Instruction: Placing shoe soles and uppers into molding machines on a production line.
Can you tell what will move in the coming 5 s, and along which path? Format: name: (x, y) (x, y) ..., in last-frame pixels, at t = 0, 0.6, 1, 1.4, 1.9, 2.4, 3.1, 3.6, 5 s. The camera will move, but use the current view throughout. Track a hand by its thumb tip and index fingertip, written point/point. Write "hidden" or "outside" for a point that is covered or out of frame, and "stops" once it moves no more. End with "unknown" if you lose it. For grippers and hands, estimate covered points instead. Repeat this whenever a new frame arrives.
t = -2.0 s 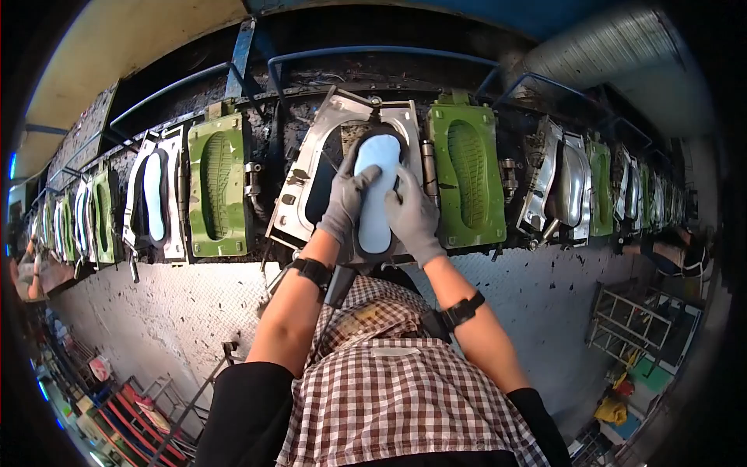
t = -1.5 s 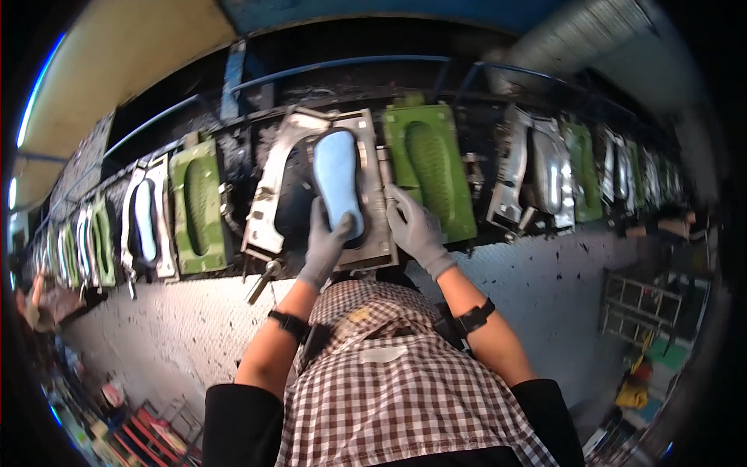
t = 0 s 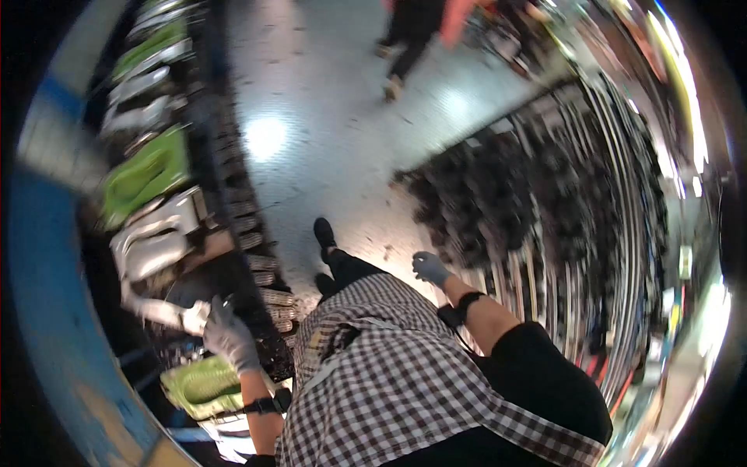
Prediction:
black sandal upper with pale blue insole: hidden hidden hidden hidden (428, 233) (338, 220) (145, 136) (120, 149) (162, 380)
black sandal upper with pale blue insole: hidden hidden hidden hidden (438, 226) (352, 204) (155, 97) (125, 102) (125, 102)
black sandal upper with pale blue insole: hidden hidden hidden hidden (445, 267) (377, 213) (197, 69) (149, 75) (149, 75)
black sandal upper with pale blue insole: hidden hidden hidden hidden (457, 258) (398, 206) (196, 48) (159, 56) (159, 56)
silver metal foot last: hidden hidden hidden hidden hidden hidden (168, 340) (168, 340) (235, 343)
left hand: (227, 314)/(213, 297) (332, 243)/(325, 226) (415, 239)/(412, 224) (425, 231)/(420, 219) (443, 238)/(438, 240) (356, 228)/(346, 230) (172, 121)/(164, 139) (160, 117)/(141, 132) (256, 354)/(232, 361)
right hand: (412, 261)/(410, 258) (437, 320)/(434, 319) (436, 298)/(446, 297) (441, 253)/(445, 259) (452, 253)/(453, 256) (400, 236)/(407, 223) (209, 55)/(208, 46) (177, 131)/(161, 129) (214, 360)/(203, 368)

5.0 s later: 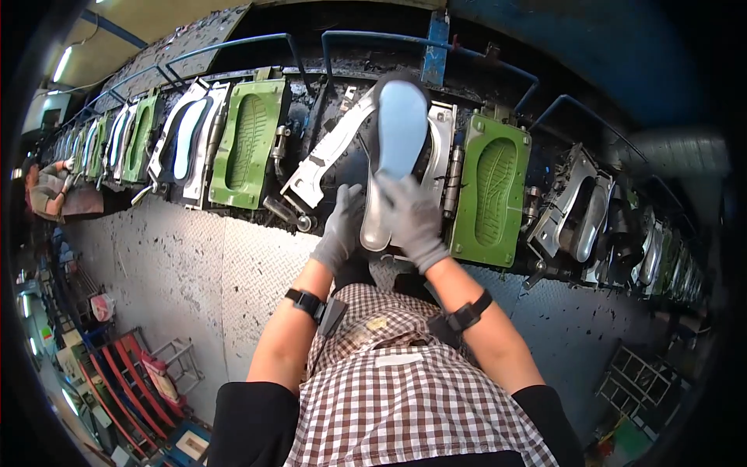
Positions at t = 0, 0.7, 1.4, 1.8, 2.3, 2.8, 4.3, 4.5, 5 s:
black sandal upper with pale blue insole: (402, 134) (385, 200) (419, 167) (407, 157) stops
black sandal upper with pale blue insole: (623, 224) (623, 224) (623, 224) (623, 224) (614, 230) (617, 206) (592, 216) (597, 224) (603, 225)
silver metal foot last: (591, 222) (591, 222) (591, 222) (591, 222) (588, 224) (581, 248) hidden hidden hidden
left hand: (353, 208)/(360, 185) (361, 183)/(369, 177) (421, 136)/(401, 119) (415, 172)/(392, 149) (589, 220)/(576, 208) (585, 244)/(576, 230) (600, 207)/(583, 184) (595, 242)/(581, 217) (610, 239)/(609, 232)
right hand: (383, 196)/(382, 179) (397, 217)/(412, 196) (436, 171)/(446, 144) (599, 249)/(606, 250) (610, 255)/(609, 255) (604, 223)/(608, 213) (595, 229)/(599, 208) (614, 258)/(622, 241) (644, 258)/(646, 253)

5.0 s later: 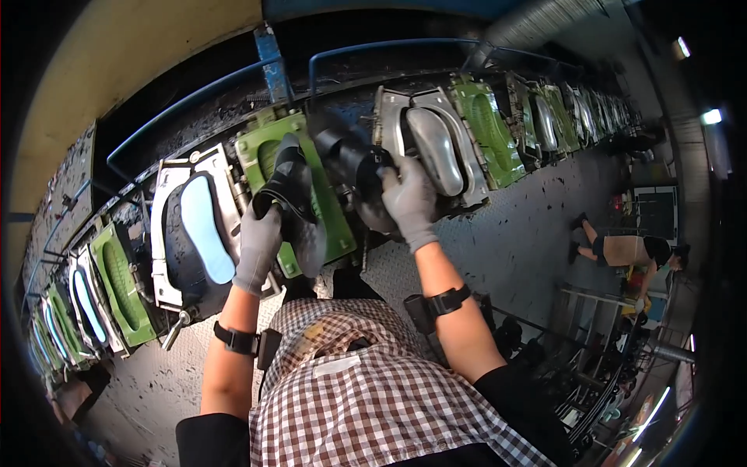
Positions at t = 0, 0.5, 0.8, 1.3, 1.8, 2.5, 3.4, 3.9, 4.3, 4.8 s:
black sandal upper with pale blue insole: (289, 198) (449, 133) (458, 140) (436, 121) (437, 162) (440, 140) (462, 137) stops
black sandal upper with pale blue insole: (356, 169) (504, 127) (504, 127) (504, 127) (504, 127) (504, 127) (561, 115) (563, 100) (561, 127) (563, 127)
silver metal foot last: (435, 149) (435, 149) (425, 156) (426, 179) hidden hidden hidden hidden hidden hidden
silver metal foot last: (545, 123) (545, 123) (545, 123) (545, 123) (545, 123) (545, 123) (543, 123) (538, 139) hidden hidden
left hand: (276, 207)/(279, 195) (447, 174)/(435, 150) (416, 129)/(408, 137) (408, 180)/(424, 178) (423, 157)/(407, 157) (432, 122)/(393, 114) (544, 129)/(526, 114) (539, 125)/(530, 121) (544, 169)/(536, 164) (539, 121)/(525, 116)
right hand: (388, 170)/(392, 158) (474, 169)/(467, 156) (483, 162)/(479, 151) (439, 158)/(431, 149) (447, 163)/(445, 143) (447, 143)/(441, 122) (561, 133)/(558, 132) (545, 122)/(542, 111) (546, 166)/(539, 156) (533, 140)/(529, 126)

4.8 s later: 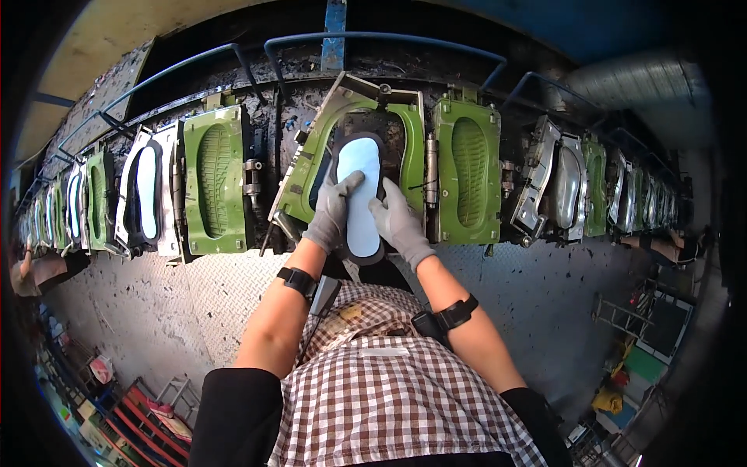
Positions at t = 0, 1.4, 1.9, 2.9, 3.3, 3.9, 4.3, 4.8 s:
black sandal upper with pale blue insole: (361, 196) hidden hidden hidden hidden (283, 112) stops
black sandal upper with bright blue insole: hidden hidden hidden (554, 276) (606, 205) (632, 175) (616, 160) (578, 114)
black sandal upper with bright blue insole: hidden hidden hidden (556, 301) (615, 231) (640, 175) stops
black sandal upper with bright blue insole: hidden hidden hidden (515, 330) (612, 257) (645, 189) stops
black sandal upper with bright blue insole: hidden hidden hidden (527, 343) (628, 266) (652, 194) stops
silver metal foot last: (566, 187) (566, 187) (566, 187) (566, 187) (566, 187) (566, 187) (552, 147) (520, 166)
left hand: (362, 173)/(356, 158) (553, 269)/(558, 259) (489, 373)/(495, 368) (548, 295)/(546, 284) (601, 235)/(594, 227) (641, 192)/(636, 177) (568, 159)/(548, 147) (521, 141)/(509, 141)
right hand: (374, 202)/(388, 176) (450, 381)/(448, 379) (440, 373)/(425, 375) (508, 338)/(505, 335) (610, 263)/(616, 259) (631, 211)/(632, 200) (622, 188)/(616, 174) (582, 141)/(578, 128)

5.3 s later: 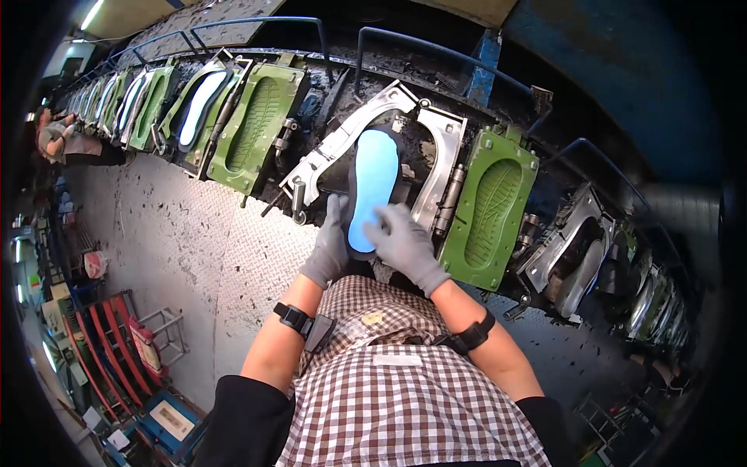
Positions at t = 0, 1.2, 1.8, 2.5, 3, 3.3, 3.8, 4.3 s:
black sandal upper with bright blue insole: (373, 190) (399, 168) (408, 174) stops
black sandal upper with bright blue insole: (613, 268) (613, 268) (609, 280) (571, 269) (569, 279) (584, 269) (601, 273) (601, 273)
black sandal upper with bright blue insole: (616, 289) (616, 289) (616, 289) (616, 289) (616, 289) (616, 289) (616, 289) (647, 298)
black sandal upper with bright blue insole: (625, 299) (625, 299) (625, 299) (625, 299) (625, 299) (625, 299) (625, 299) (651, 319)
left hand: (338, 195)/(364, 197) (408, 171)/(387, 143) (584, 272)/(577, 249) (548, 320)/(545, 305) (580, 265)/(570, 255) (589, 256)/(581, 245) (603, 286)/(611, 256) (640, 296)/(642, 279)
right hand: (370, 226)/(379, 209) (556, 267)/(567, 263) (598, 298)/(602, 292) (557, 310)/(556, 297) (569, 281)/(573, 271) (585, 273)/(593, 259) (621, 310)/(638, 299) (656, 329)/(664, 322)

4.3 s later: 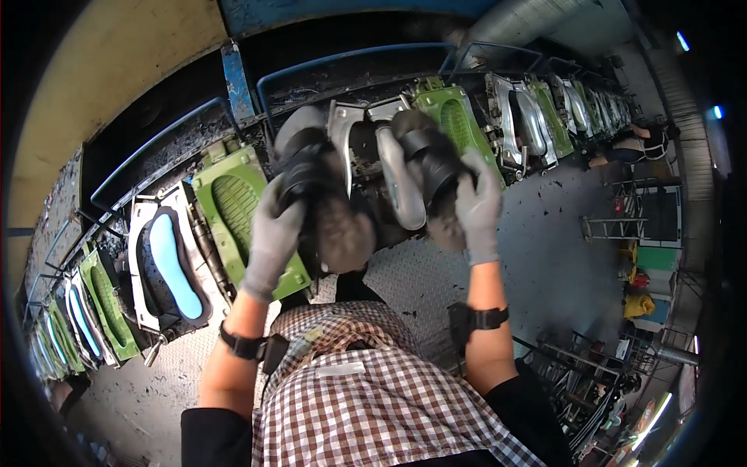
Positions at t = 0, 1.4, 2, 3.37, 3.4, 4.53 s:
black sandal upper with bright blue insole: (317, 187) (388, 188) (396, 166) (438, 154) stops
black sandal upper with bright blue insole: (432, 175) (471, 155) (471, 155) (542, 118) (542, 115) (514, 148)
silver metal foot last: (528, 126) (528, 126) (528, 126) (512, 124) (514, 125) hidden
left hand: (300, 201)/(292, 174) (367, 196)/(372, 190) (386, 150)/(354, 139) (509, 116)/(501, 114) (510, 118)/(502, 116) (518, 133)/(508, 133)
right hand: (460, 178)/(468, 152) (403, 210)/(398, 189) (406, 174)/(407, 150) (558, 127)/(551, 121) (557, 124)/(551, 118) (522, 147)/(517, 135)

